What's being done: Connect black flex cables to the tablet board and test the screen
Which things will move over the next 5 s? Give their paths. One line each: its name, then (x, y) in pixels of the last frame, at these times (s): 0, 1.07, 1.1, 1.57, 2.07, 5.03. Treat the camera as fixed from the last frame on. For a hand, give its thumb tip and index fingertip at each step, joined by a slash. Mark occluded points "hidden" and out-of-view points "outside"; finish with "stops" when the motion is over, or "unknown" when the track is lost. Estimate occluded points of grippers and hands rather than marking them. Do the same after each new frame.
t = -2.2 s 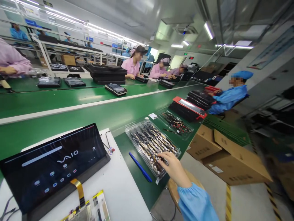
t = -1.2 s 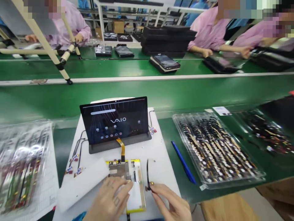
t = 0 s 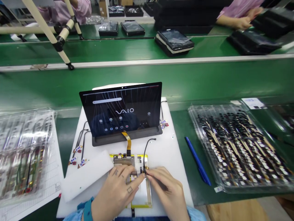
white foam block: (87, 176) (79, 182) (80, 180) (99, 173) (135, 189) hidden
left hand: (134, 180)/(144, 173) (116, 171)/(123, 156) (112, 170)/(118, 155) (87, 185)/(87, 167) (124, 205)/(130, 184) unknown
right hand: (150, 174)/(144, 172) (157, 179)/(152, 162) (156, 179)/(152, 160) (145, 158)/(141, 139) (144, 142)/(135, 125) (175, 118)/(178, 106)

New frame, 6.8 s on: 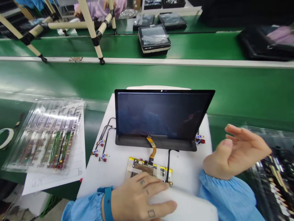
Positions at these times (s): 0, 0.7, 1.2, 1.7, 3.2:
black flex cable: (169, 163) (169, 163) (169, 163) (169, 163) (175, 172)
left hand: (167, 218)/(174, 204) (161, 214)/(173, 203) (159, 200)/(172, 201) (161, 199)/(173, 198) (166, 208)/(175, 207)
right hand: (226, 140)/(242, 128) (225, 139)/(240, 129) (220, 138)/(236, 126) (196, 118)/(218, 98) (199, 172)/(194, 171)

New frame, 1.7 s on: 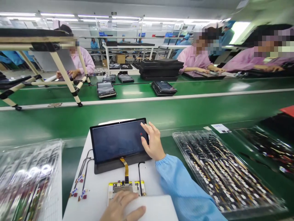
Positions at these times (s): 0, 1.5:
black flex cable: (140, 176) (143, 181)
right hand: (142, 136)/(144, 124) (154, 173)/(149, 172)

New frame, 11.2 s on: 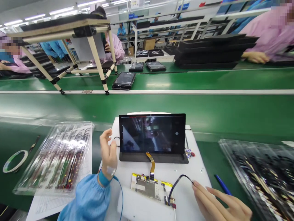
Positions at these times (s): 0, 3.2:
left hand: (113, 139)/(111, 129) (123, 144)/(121, 129)

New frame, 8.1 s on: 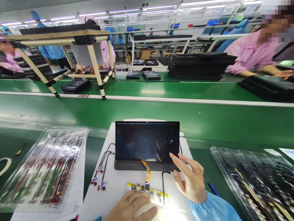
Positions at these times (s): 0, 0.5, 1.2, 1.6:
white foam block: (160, 214) (160, 219) outside outside
left hand: (148, 218)/(154, 208) outside/(156, 211) outside/(156, 209) outside/(156, 209)
right hand: (176, 168)/(174, 159) (174, 164)/(174, 159) (167, 168)/(162, 162) (159, 179)/(154, 165)

